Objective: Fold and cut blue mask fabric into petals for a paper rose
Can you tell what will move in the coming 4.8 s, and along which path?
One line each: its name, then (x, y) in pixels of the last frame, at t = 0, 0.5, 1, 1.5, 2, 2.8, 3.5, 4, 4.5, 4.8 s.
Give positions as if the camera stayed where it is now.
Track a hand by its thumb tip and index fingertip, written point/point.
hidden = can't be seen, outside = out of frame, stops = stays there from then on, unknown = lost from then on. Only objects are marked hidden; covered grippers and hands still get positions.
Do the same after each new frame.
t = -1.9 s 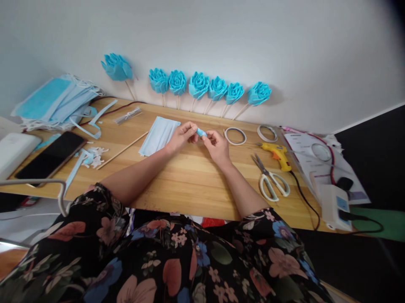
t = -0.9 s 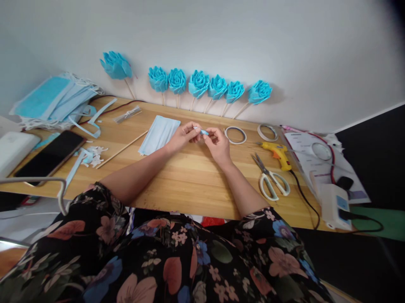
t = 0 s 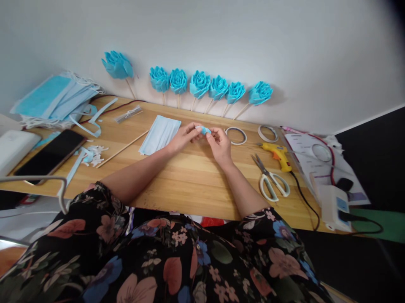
left hand: (203, 127)/(202, 130) (205, 130)/(196, 134) (206, 131)/(197, 134) (204, 131)/(203, 122) (203, 135)/(202, 122) (201, 134)/(200, 130) (205, 133)/(204, 129) (204, 133)/(202, 129) (206, 133)/(202, 131) (206, 135)/(199, 134)

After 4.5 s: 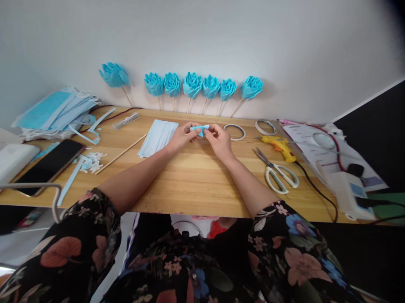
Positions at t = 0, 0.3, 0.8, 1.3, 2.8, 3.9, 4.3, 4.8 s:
small folded blue mask fabric petal: (201, 130) (199, 130) (195, 132) (202, 130) (207, 124) (209, 123) (209, 122) (203, 130)
left hand: (204, 130)/(199, 130) (203, 132)/(197, 133) (197, 132)/(195, 130) (200, 127)/(200, 130) (203, 128)/(201, 128) (195, 121)/(194, 127) (199, 124)/(197, 129) (205, 131)/(202, 131)
right hand: (203, 129)/(204, 131) (201, 130)/(202, 131) (198, 138)/(194, 133) (203, 130)/(203, 130) (203, 127)/(206, 129) (207, 126)/(209, 124) (208, 126)/(210, 124) (203, 134)/(202, 129)

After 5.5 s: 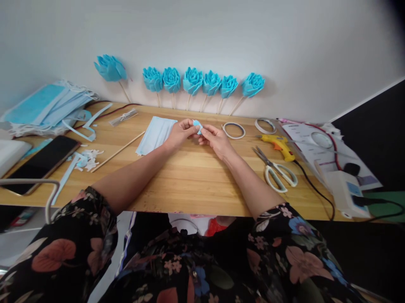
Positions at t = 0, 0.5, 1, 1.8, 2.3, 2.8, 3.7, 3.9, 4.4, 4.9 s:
right hand: (199, 128)/(197, 128) (198, 130)/(198, 130) (201, 126)/(200, 129) (202, 126)/(198, 128) (198, 130)/(198, 123) (197, 131)/(197, 130) stops

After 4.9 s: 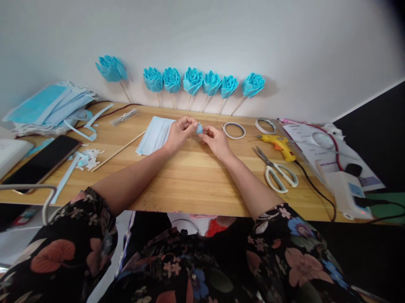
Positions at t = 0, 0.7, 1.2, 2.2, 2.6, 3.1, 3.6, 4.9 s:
left hand: (201, 122)/(195, 126) (205, 129)/(198, 127) (203, 126)/(196, 121) (202, 125)/(196, 128) (194, 117)/(195, 124) (204, 130)/(201, 129) (201, 125)/(200, 133) (193, 116)/(196, 123)

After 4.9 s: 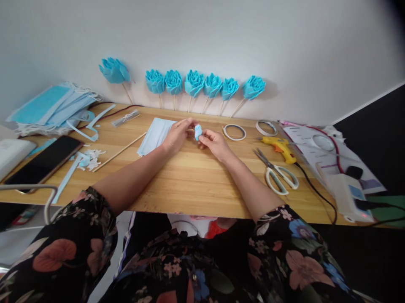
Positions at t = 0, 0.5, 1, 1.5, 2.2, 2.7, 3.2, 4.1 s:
left hand: (194, 118)/(197, 124) (199, 124)/(198, 130) (201, 126)/(199, 131) (203, 129)/(200, 131) (197, 121)/(198, 127) (204, 130)/(200, 131) (196, 118)/(196, 130) (202, 127)/(199, 130)
right hand: (196, 137)/(196, 137) (197, 136)/(197, 137) (197, 135)/(197, 137) (198, 135)/(197, 135) (196, 136)/(197, 138) (197, 135)/(198, 134) (197, 136)/(198, 134) (201, 129)/(201, 124)

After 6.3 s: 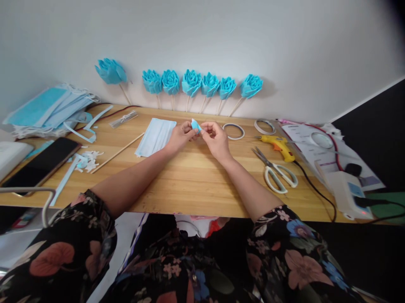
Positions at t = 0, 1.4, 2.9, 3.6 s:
left hand: (200, 129)/(195, 130) (201, 127)/(203, 126) (201, 131)/(196, 140) (202, 131)/(199, 127)
right hand: (200, 128)/(201, 126) (197, 131)/(200, 134) (197, 132)/(192, 128) (197, 133)/(198, 134)

